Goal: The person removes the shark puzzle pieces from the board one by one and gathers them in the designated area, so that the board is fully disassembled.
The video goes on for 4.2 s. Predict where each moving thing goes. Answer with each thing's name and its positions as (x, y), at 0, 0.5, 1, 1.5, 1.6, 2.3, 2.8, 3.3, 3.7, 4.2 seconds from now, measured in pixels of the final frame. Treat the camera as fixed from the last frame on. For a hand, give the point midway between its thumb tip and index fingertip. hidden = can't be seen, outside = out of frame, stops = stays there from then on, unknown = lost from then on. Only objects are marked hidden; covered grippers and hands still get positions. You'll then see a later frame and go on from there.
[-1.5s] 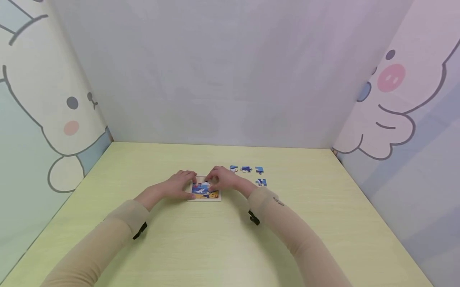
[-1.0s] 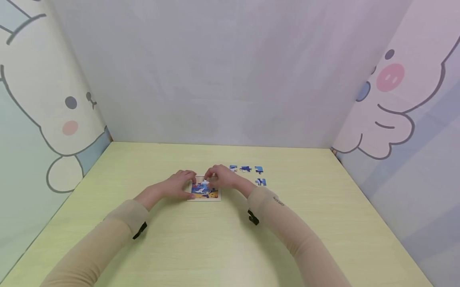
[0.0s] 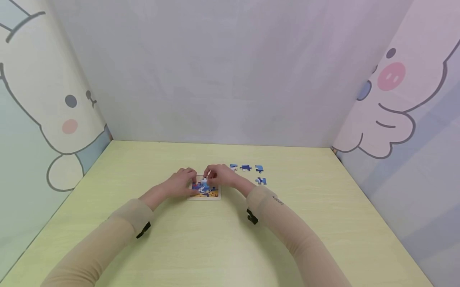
light blue and white puzzle piece: (205, 184) (208, 182) (222, 179) (238, 179) (242, 178) (249, 179) stops
right hand: (204, 181) (207, 178) (222, 174) (240, 174) (242, 175) (250, 176) (250, 177) (247, 172) (233, 171) (214, 176)

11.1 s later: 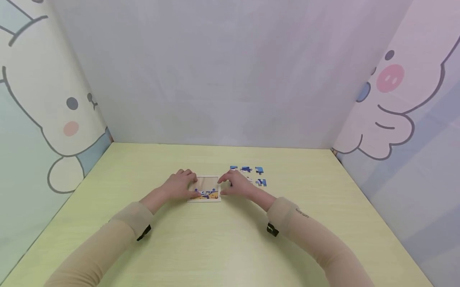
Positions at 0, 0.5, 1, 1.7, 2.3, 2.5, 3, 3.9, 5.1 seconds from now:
orange and blue corner puzzle piece: (214, 195) (214, 195) (214, 194) (213, 192) (231, 188) (239, 187) (256, 187) (265, 194) (265, 193)
right hand: (218, 190) (213, 195) (213, 195) (214, 190) (232, 186) (239, 185) (258, 185) (268, 192) (237, 179)

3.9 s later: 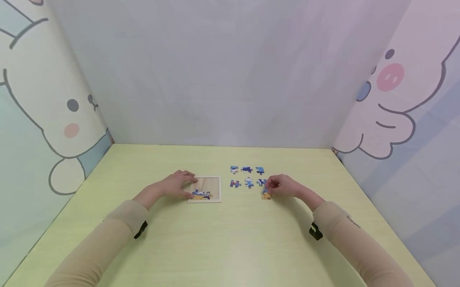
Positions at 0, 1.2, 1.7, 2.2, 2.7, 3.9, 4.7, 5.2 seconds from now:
navy, white and orange edge puzzle piece: (206, 195) (206, 195) (206, 195) (206, 195) (205, 195) (205, 194) (223, 185) (240, 187)
right hand: (268, 192) (237, 180) (217, 185) (207, 193) (203, 196) (205, 193) (222, 185) (240, 187)

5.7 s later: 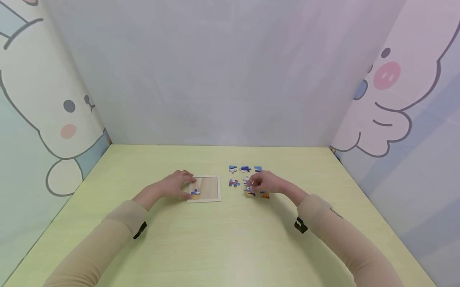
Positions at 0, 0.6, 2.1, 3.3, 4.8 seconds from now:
yellow and blue corner puzzle piece: (195, 194) (195, 194) (195, 194) (195, 194) (205, 189)
right hand: (250, 191) (250, 195) (206, 193) (198, 195) (205, 187)

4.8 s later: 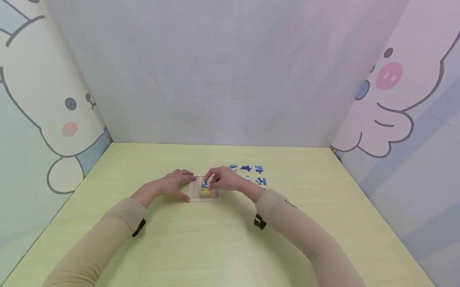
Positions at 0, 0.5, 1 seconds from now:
yellow and blue corner puzzle piece: (206, 188) (221, 186) (232, 189)
right hand: (205, 186) (221, 186) (232, 188)

